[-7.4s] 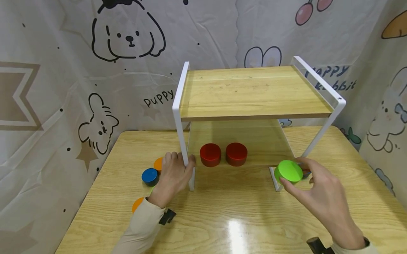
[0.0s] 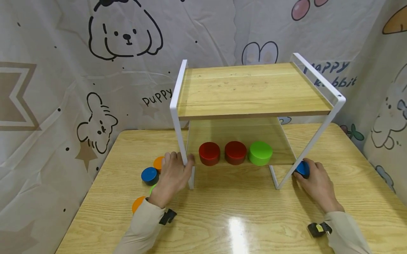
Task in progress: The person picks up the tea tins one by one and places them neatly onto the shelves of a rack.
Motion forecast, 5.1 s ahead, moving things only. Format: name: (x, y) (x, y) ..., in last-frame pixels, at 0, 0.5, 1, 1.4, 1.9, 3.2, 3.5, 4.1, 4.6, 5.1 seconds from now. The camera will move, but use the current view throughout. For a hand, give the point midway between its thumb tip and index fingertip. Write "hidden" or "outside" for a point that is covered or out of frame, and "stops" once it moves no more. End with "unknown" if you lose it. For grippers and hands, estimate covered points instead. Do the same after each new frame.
blue round tea tin: (302, 169) (303, 171) (305, 169) (305, 169) (307, 168) (311, 176) (308, 180) (300, 179) (292, 173) (288, 165)
right hand: (297, 166) (298, 167) (299, 165) (298, 166) (299, 166) (304, 172) (300, 175) (293, 174) (285, 170) (282, 162)

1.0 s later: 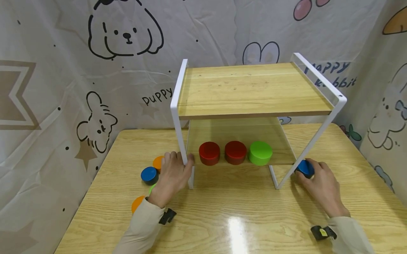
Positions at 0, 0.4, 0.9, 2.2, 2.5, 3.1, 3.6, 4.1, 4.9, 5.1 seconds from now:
blue round tea tin: (305, 169) (305, 168) (307, 168) (312, 176) (308, 180) (301, 178) (292, 172) (288, 164) (283, 156) (283, 154)
right hand: (299, 165) (298, 166) (299, 165) (304, 172) (300, 175) (293, 174) (285, 170) (282, 162) (277, 155) (276, 152)

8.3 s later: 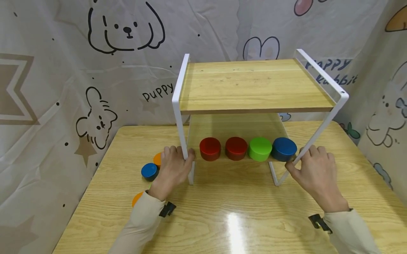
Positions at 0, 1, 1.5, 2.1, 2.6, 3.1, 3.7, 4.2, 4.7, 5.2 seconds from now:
orange round tea tin: (140, 201) (140, 201) (140, 201) (144, 200) (138, 184) (133, 135) (172, 92) (184, 86) (194, 93) (195, 91)
left hand: (188, 156) (165, 179) (151, 196) (146, 198) (144, 181) (141, 132) (179, 92) (192, 86) (199, 91) (199, 90)

